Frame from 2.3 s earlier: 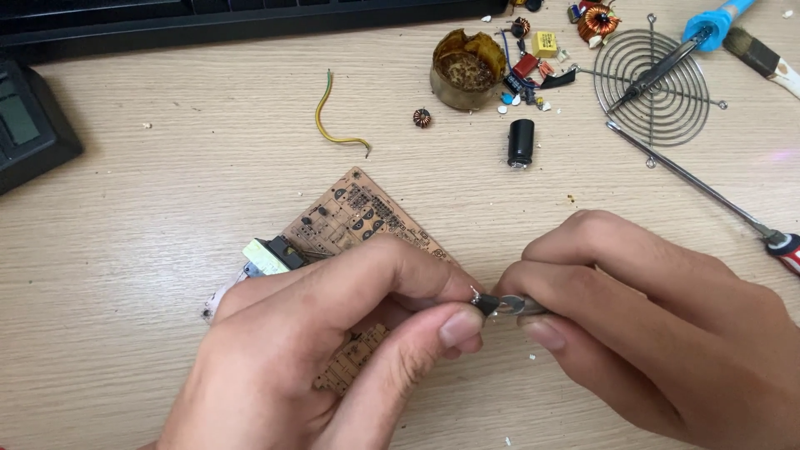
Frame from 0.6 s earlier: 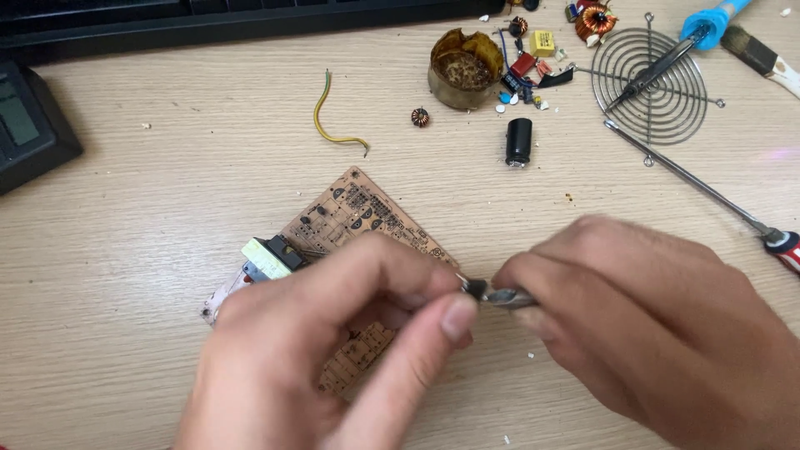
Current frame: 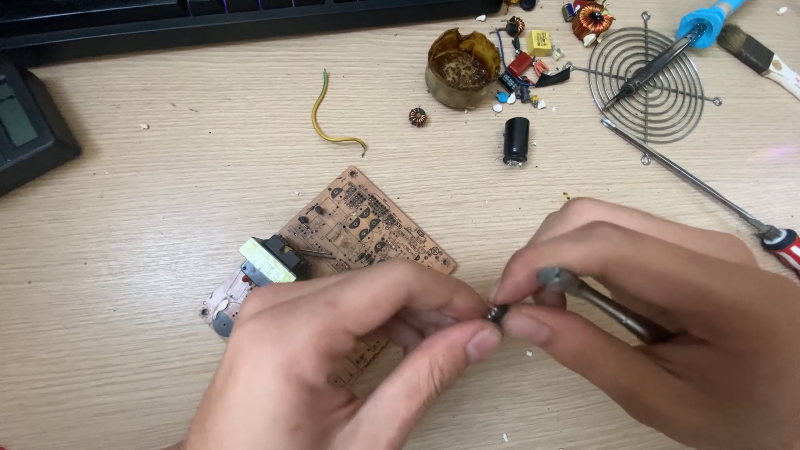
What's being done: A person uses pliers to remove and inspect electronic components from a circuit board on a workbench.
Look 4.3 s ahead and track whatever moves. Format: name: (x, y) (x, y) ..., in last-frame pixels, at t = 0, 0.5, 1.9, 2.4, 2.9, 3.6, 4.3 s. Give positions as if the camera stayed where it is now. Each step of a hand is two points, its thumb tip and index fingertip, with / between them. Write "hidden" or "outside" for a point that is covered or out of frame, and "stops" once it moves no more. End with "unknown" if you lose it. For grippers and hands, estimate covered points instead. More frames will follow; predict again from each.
small steel pliers: (598, 300) (525, 282) (617, 268) stops
small black IC chip: (496, 314) hidden (448, 261) stops
screwdriver with red and white handle: (741, 215) (741, 215) outside (752, 275) outside hidden outside
left hand: (491, 332)/(477, 318) (463, 352)/(439, 354) (459, 336)/(471, 298) (409, 293)/(418, 270) (426, 297)/(425, 278) (442, 307)/(437, 283) (466, 296)/(435, 283)
right hand: (526, 308)/(517, 277) (493, 303)/(498, 286) outside (581, 268)/(638, 320) (587, 181)/(604, 271) (556, 263)/(575, 376) (716, 51)/(592, 138)

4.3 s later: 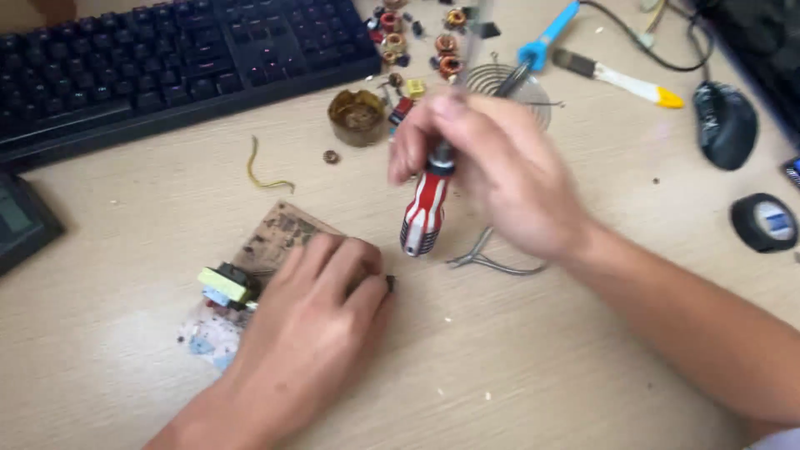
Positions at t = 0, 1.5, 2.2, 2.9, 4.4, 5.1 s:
small black IC chip: (390, 284) (390, 284) (400, 259) (367, 300) (388, 305) (395, 298)
brown circuit board: (271, 288) (280, 292) (270, 268) (258, 257) stops
screwdriver with red and white handle: (446, 135) (665, 200) (647, 185) stops
left hand: (393, 294)/(369, 289) (379, 319)/(378, 297) (248, 244)/(217, 193) (364, 312)/(376, 314) (367, 312)/(374, 309) (357, 307)/(369, 307)
right hand: (442, 108)/(416, 162) (623, 159)/(658, 169) (397, 268)/(395, 243) (378, 304)/(373, 271) (394, 312)/(382, 285) (403, 302)/(391, 283)

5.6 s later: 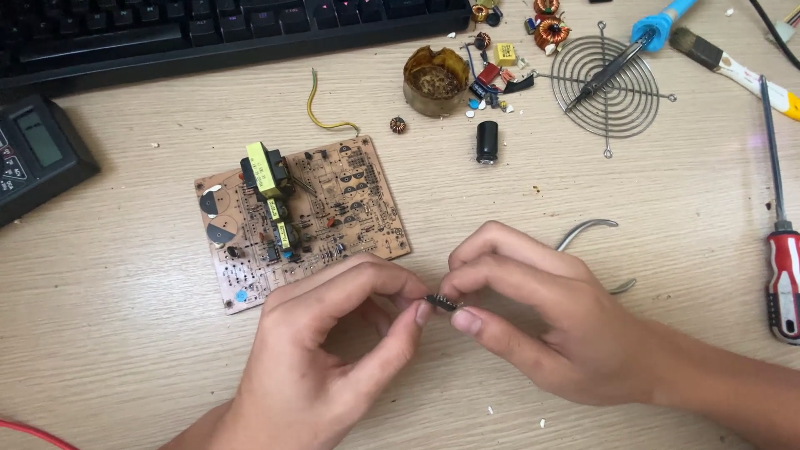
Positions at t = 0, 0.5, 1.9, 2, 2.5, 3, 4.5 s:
large black cylindrical capacitor: (486, 141) (486, 141) (531, 59) (533, 39) (517, 9) stops
thin blue wire with black sleeve: (510, 87) (510, 87) (510, 87) (510, 87) (514, 79) hidden (480, 186)
red film capacitor: (488, 74) (488, 74) (488, 74) (488, 74) (488, 74) hidden (501, 33)
left hand: (427, 311)/(424, 306) (431, 323)/(419, 321) (367, 131)/(369, 152) (386, 136)/(397, 164) (483, 98)/(452, 56) outside (440, 61)/(441, 42)
right hand: (463, 317)/(441, 300) (457, 318)/(444, 305) (526, 86)/(530, 56) (529, 56)/(550, 30) (531, 92)/(521, 71) (549, 22)/(550, 20) (513, 50)/(506, 56)

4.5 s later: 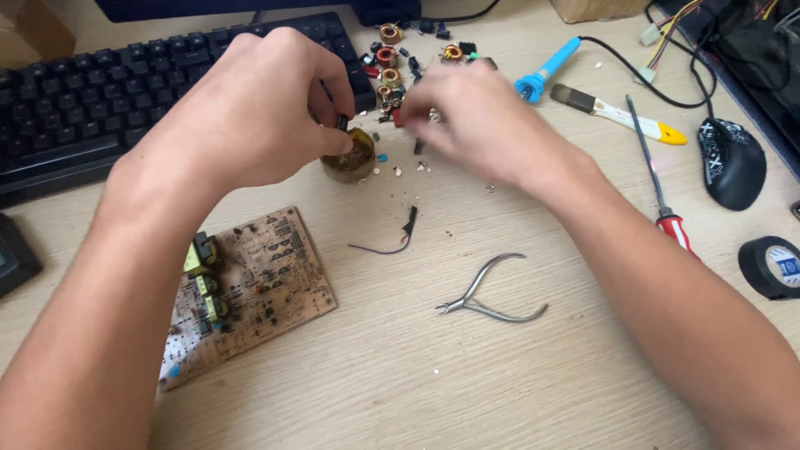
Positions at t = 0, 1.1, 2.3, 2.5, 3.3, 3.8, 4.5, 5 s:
small steel pliers: (485, 295) (485, 295) (485, 295) (485, 295) (485, 295) (505, 251) (398, 121) (427, 134)
round tin of brown flux: (349, 155) (349, 155) (349, 155) (349, 155) (346, 151) (383, 208) stops
small dark blue capacitor: (341, 122) (322, 123) (340, 206) (332, 197) (302, 148) hidden hidden hidden
left hand: (342, 149)/(342, 133) (321, 131)/(321, 143) (318, 211)/(328, 217) (318, 208)/(314, 213) (294, 151)/(305, 175) (318, 174)/(316, 189) (317, 179)/(308, 183) (328, 179)/(322, 184)
right hand: (413, 128)/(409, 132) (381, 140)/(363, 116) (398, 134)/(374, 112) (412, 132)/(386, 115) (468, 157)/(480, 159) (503, 281)/(487, 221) (390, 161)/(421, 110) (433, 165)/(425, 113)

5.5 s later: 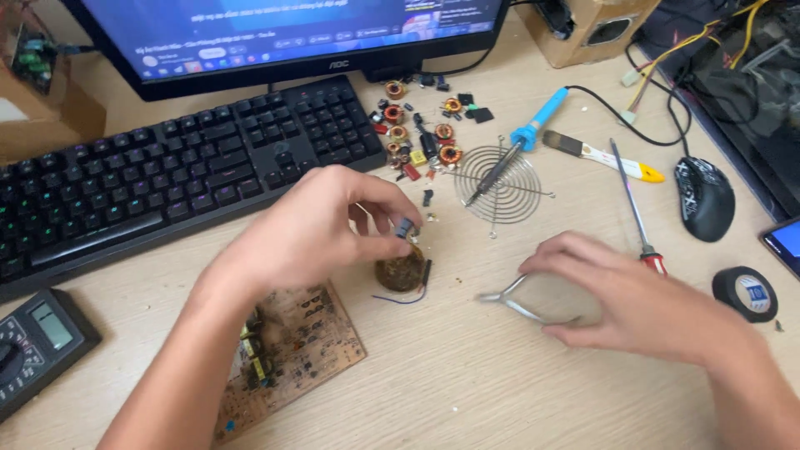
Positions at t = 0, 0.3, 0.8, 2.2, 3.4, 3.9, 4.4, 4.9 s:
small steel pliers: (525, 300) (512, 320) (534, 315) (534, 315) (565, 358) (579, 381) (562, 382) (540, 393)
small dark blue capacitor: (404, 229) (460, 270) (519, 340) (559, 339) (498, 380) (501, 378) (498, 380) (491, 390)
left hand: (410, 251)/(417, 235) (470, 294)/(461, 277) (543, 376)/(484, 342) (570, 349)/(566, 321) (492, 392)/(513, 373) (498, 388)/(500, 376) (497, 392)/(495, 377) (508, 409)/(504, 399)
right hand: (544, 332)/(520, 280) (526, 353)/(504, 298) (545, 381)/(547, 326) (579, 357)/(577, 342) (572, 383)/(551, 324) (572, 403)/(569, 343) (560, 401)/(553, 348) (547, 407)/(532, 369)

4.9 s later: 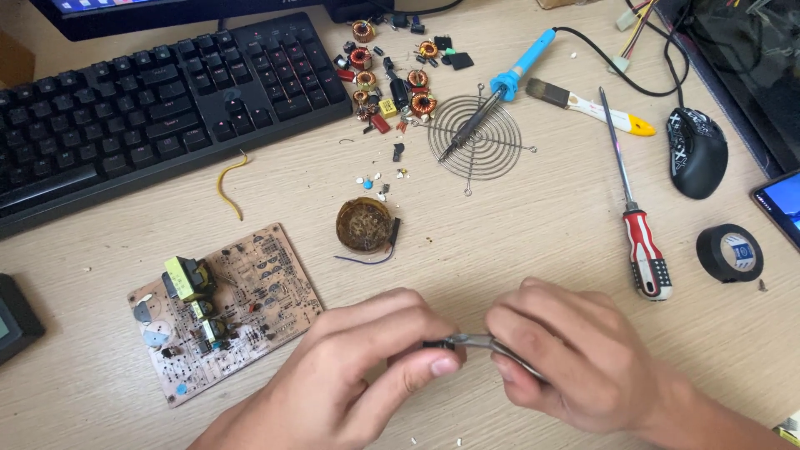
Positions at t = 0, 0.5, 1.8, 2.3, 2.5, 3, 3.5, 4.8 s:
small steel pliers: (498, 347) (512, 372) (502, 381) (483, 342) (485, 332) (496, 352) (513, 383) (512, 358)
small dark blue capacitor: (438, 344) (462, 378) (469, 385) (447, 340) (446, 336) (456, 360) (479, 397) (463, 362)
left hand: (451, 362)/(454, 353) (463, 392)/(475, 384) (467, 399)/(494, 401) (444, 361)/(458, 358) (443, 354)/(444, 346) (459, 379)/(457, 365) (474, 410)/(483, 389) (478, 370)/(456, 354)
right hand: (503, 361)/(493, 324) (523, 390)/(488, 362) (516, 375)/(492, 409) (498, 343)/(485, 376) (496, 350)/(473, 334) (509, 375)/(501, 331) (525, 399)/(495, 373) (507, 369)/(491, 339)

